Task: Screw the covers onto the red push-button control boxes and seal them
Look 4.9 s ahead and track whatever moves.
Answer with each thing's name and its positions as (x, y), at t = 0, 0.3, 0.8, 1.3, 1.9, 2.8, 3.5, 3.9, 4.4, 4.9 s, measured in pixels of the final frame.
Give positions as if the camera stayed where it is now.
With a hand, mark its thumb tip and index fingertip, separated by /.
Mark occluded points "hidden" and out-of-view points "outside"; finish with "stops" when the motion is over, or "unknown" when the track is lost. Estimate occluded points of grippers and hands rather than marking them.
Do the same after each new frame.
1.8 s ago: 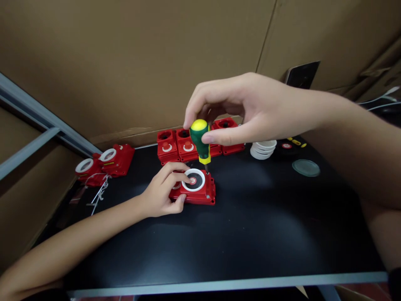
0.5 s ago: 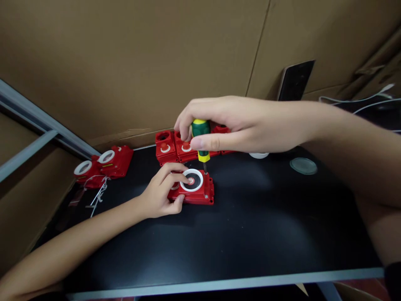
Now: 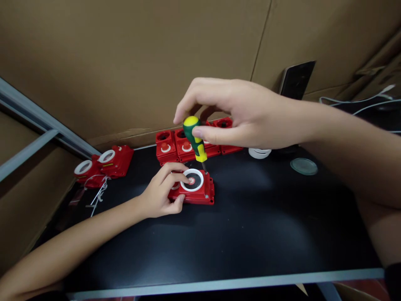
green and yellow screwdriver: (197, 142) (197, 144) (207, 141) (204, 143) (209, 144) (202, 139) (204, 145) (198, 138) (200, 142) (205, 142)
right hand: (192, 134)/(178, 131) (201, 132)/(181, 135) (184, 149)/(180, 131) (203, 145)/(186, 136) (184, 136)/(192, 113) (189, 150)/(184, 136) (203, 147)/(182, 145) (190, 146)/(187, 126) (207, 149)/(189, 137) (212, 144)/(192, 138)

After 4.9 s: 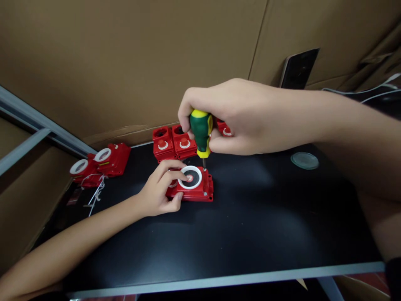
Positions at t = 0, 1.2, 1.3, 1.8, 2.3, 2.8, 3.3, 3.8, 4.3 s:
green and yellow screwdriver: (202, 138) (210, 154) (208, 156) (206, 158) (243, 125) (272, 99) (254, 107) (218, 123) (204, 141)
red control box with white ring: (189, 186) (189, 184) (189, 184) (190, 184) (189, 183) (189, 184) (190, 184) (189, 179) (188, 175)
small silver screw: (205, 193) (205, 193) (205, 193) (205, 193) (205, 193) (205, 193) (205, 193) (205, 193) (205, 179)
left hand: (182, 190)/(188, 179) (181, 190)/(188, 180) (182, 189)/(188, 179) (181, 188)/(188, 178) (179, 188)/(187, 178) (179, 189)/(188, 178) (184, 193)/(189, 177) (186, 188)/(186, 172) (184, 183)/(186, 169)
right hand: (209, 140)/(187, 134) (209, 167)/(214, 165) (206, 169)/(212, 168) (208, 163)/(217, 165) unknown

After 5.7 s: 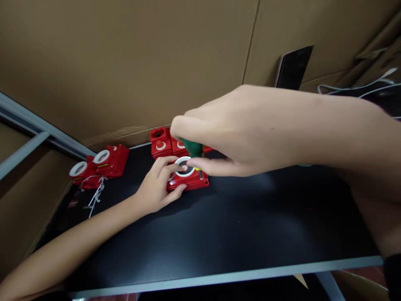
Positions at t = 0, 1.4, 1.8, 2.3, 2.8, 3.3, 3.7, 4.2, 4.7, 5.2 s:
green and yellow screwdriver: (195, 151) (192, 151) (195, 148) (192, 147) (194, 145) (198, 149) (194, 146) (199, 147) (194, 146) (187, 150)
right hand: (189, 161)/(199, 154) (186, 153)/(189, 150) (165, 174)/(183, 144) (182, 164)/(159, 149) (179, 172)/(172, 154) (199, 173)/(167, 159) (179, 176)/(183, 164) (200, 170)/(177, 166) (189, 171)/(182, 166) (185, 183)/(193, 167)

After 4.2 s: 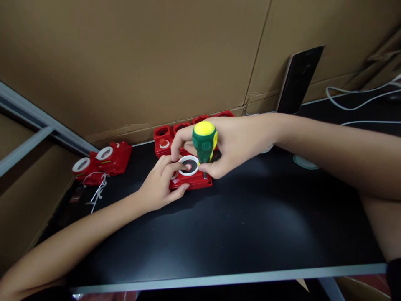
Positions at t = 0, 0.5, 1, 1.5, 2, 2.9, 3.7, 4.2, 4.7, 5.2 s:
green and yellow screwdriver: (205, 146) (199, 145) (192, 149) (197, 150) (199, 148) (188, 154) (194, 148) (196, 147) (200, 145) (197, 151)
right hand: (205, 170)/(182, 165) (194, 170)/(187, 165) (190, 182)/(197, 166) (202, 178)/(200, 173) (202, 173)/(197, 171) (206, 176)/(201, 171) (201, 181)/(197, 173) (198, 183)/(188, 166) (197, 183)/(197, 167) (208, 183)/(199, 175)

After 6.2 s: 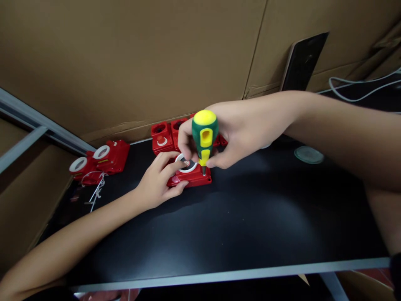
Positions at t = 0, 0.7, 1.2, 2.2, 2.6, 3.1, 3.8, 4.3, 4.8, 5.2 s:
green and yellow screwdriver: (205, 141) (203, 136) (220, 137) (217, 142) (218, 142) (229, 156) (216, 175) (280, 99) (281, 97) (234, 176)
small silver screw: (204, 175) (203, 176) (194, 178) (200, 176) (200, 179) (207, 173) hidden hidden hidden hidden
left hand: (183, 180)/(188, 164) (189, 182)/(182, 173) (189, 182)/(184, 172) (191, 180)/(187, 158) (192, 181)/(190, 157) (193, 180)/(191, 156) (193, 181)/(192, 158) (176, 184)/(181, 156) (187, 183)/(183, 155) (177, 183)/(179, 164)
right hand: (206, 177)/(193, 163) (194, 180)/(192, 165) (203, 178)/(198, 161) (196, 172)/(209, 159) (199, 169)/(202, 155) (223, 167)/(224, 166) (216, 178)/(209, 173) (266, 110)/(269, 107) (263, 108)/(272, 104) (238, 167)/(238, 167)

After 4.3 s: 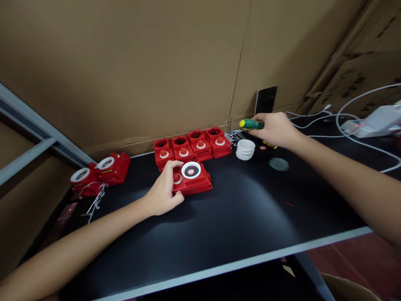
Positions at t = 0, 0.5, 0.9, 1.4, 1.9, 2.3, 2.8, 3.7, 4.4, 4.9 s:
green and yellow screwdriver: (255, 125) (256, 123) (227, 183) (224, 197) (230, 194) (276, 141) (252, 143) (251, 154) (244, 151) (210, 146)
red control box with white ring: (189, 178) (191, 176) (190, 182) (196, 191) (201, 193) (211, 198) (211, 199) (203, 198) (202, 195) (197, 186)
left hand: (177, 193)/(182, 166) (188, 190)/(185, 165) (180, 190)/(183, 171) (179, 202)/(183, 210) (187, 199)/(192, 169) (192, 200)/(201, 176) (197, 214)/(191, 178) (200, 216)/(197, 184) (199, 210)/(194, 182) (196, 199)/(188, 178)
right hand: (246, 132)/(248, 130) (244, 130)/(250, 128) (230, 175)/(230, 175) (223, 191)/(206, 181) (222, 184)/(220, 182) (238, 154)/(245, 161) (243, 143)/(245, 155) (237, 164)/(236, 169) (231, 170)/(225, 137) (193, 139)/(213, 133)

